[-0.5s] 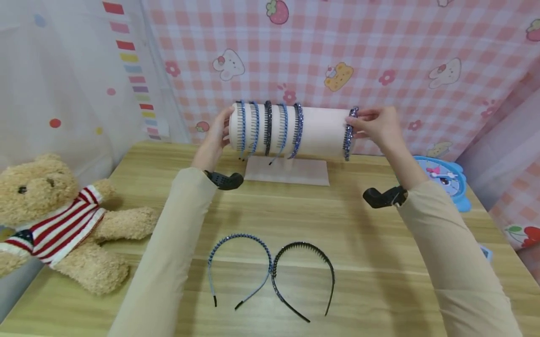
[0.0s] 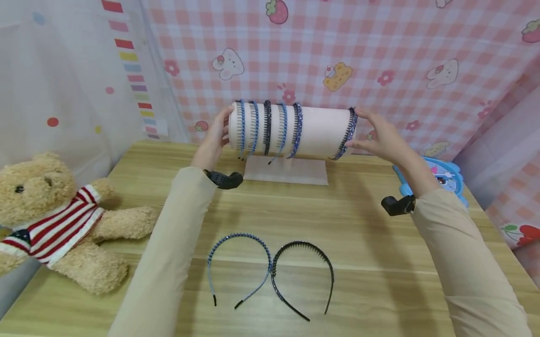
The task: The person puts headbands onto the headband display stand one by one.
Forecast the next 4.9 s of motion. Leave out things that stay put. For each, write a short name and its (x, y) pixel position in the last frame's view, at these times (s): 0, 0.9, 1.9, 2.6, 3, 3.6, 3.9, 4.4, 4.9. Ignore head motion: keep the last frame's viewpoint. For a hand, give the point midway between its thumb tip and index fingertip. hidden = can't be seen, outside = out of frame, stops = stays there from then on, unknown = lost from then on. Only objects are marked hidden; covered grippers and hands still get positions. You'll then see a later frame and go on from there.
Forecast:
dark blue beaded toothed headband: (349, 133) (320, 130) (309, 129) stops
dark blue beaded toothed headband: (303, 273) (303, 273) (303, 273) (305, 269) (329, 235) (369, 184) (366, 149) (353, 133) (342, 131)
right hand: (345, 128) (317, 127) (309, 126) (309, 237) (330, 214) (367, 163) (365, 135) (352, 118) (339, 129)

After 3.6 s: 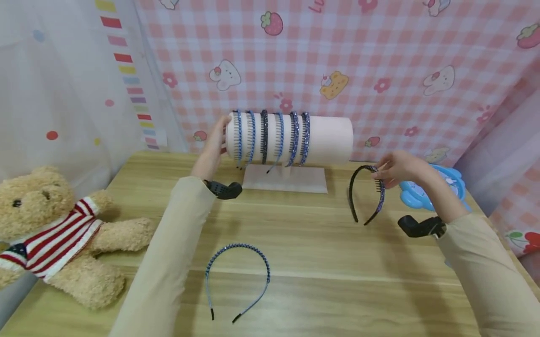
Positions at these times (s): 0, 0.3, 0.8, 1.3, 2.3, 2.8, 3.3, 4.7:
dark blue beaded toothed headband: (368, 192) (364, 156) (350, 141) (339, 139) (318, 139) stops
light blue beaded headband: (237, 277) (237, 277) (237, 277) (237, 277) (237, 277) (237, 277) (237, 277) (358, 188)
right hand: (366, 171) (363, 143) (349, 126) (337, 137) (316, 137) (315, 134) (268, 199) (366, 179)

